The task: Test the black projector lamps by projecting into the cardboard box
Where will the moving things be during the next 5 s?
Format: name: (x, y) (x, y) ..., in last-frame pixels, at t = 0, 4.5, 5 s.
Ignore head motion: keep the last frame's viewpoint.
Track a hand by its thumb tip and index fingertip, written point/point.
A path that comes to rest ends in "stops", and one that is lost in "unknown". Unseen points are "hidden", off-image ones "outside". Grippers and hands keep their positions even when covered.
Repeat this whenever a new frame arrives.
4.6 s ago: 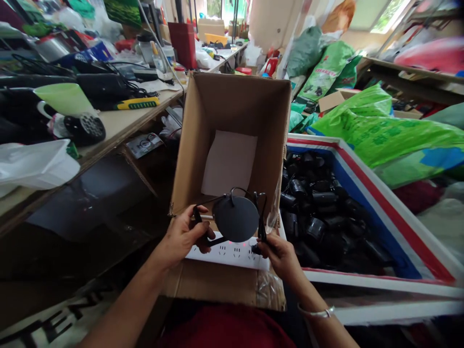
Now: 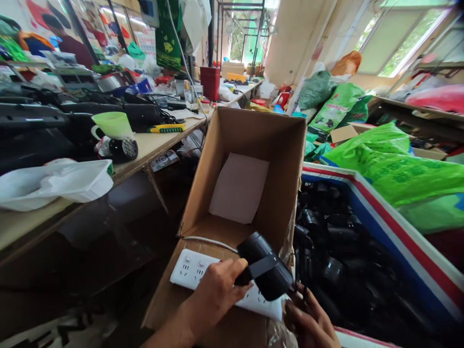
black projector lamp: (264, 267) (299, 321) outside
left hand: (249, 286)/(250, 278) (304, 325)/(299, 301) outside
right hand: (297, 305)/(290, 283) outside unknown

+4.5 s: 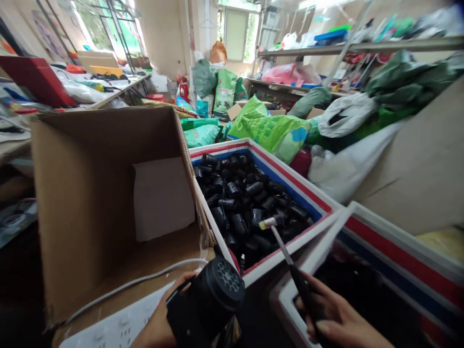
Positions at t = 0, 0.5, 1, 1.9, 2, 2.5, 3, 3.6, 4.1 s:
black projector lamp: (209, 300) (303, 331) (294, 318) (288, 311) (280, 309) (245, 286) (276, 302) (296, 338) outside
small mallet with yellow and black tips: (289, 261) outside outside outside outside (360, 337) (353, 346) (363, 329) outside
left hand: (210, 302)/(210, 280) (304, 343)/(289, 308) (296, 328)/(283, 303) (286, 327)/(277, 298) (269, 310)/(277, 305) (226, 278)/(262, 310) (278, 336)/(260, 278) outside/(282, 305) outside/(343, 326)
right hand: (309, 297)/(294, 266) outside/(365, 347) outside/(355, 347) outside outside outside/(344, 337) outside/(326, 312) outside/(331, 307) outside

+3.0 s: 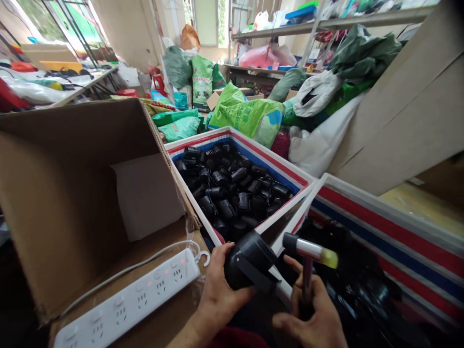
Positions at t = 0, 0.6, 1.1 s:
black projector lamp: (249, 262) (262, 284) (325, 313)
small mallet with yellow and black tips: (307, 280) (311, 265) (374, 289)
left hand: (251, 287)/(236, 246) (249, 316)/(252, 262) outside/(295, 266)
right hand: (274, 308)/(290, 262) (293, 306)/(291, 256) outside/(350, 282)

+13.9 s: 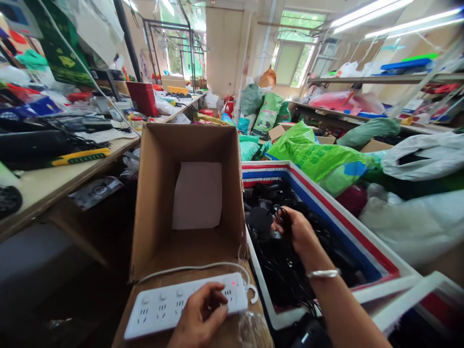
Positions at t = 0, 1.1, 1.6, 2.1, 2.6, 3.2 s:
black projector lamp: (262, 222) (244, 319) (235, 308) (203, 247) (199, 258) (199, 261)
left hand: (225, 300)/(224, 282) (227, 335)/(221, 292) (209, 326)/(201, 305) (168, 290)/(160, 275) (166, 291)/(157, 277) (172, 279)/(165, 268)
right hand: (283, 204)/(285, 220) (277, 343)/(266, 278) (254, 335)/(259, 292) (245, 297)/(243, 296) (229, 285)/(220, 291) (230, 290)/(219, 290)

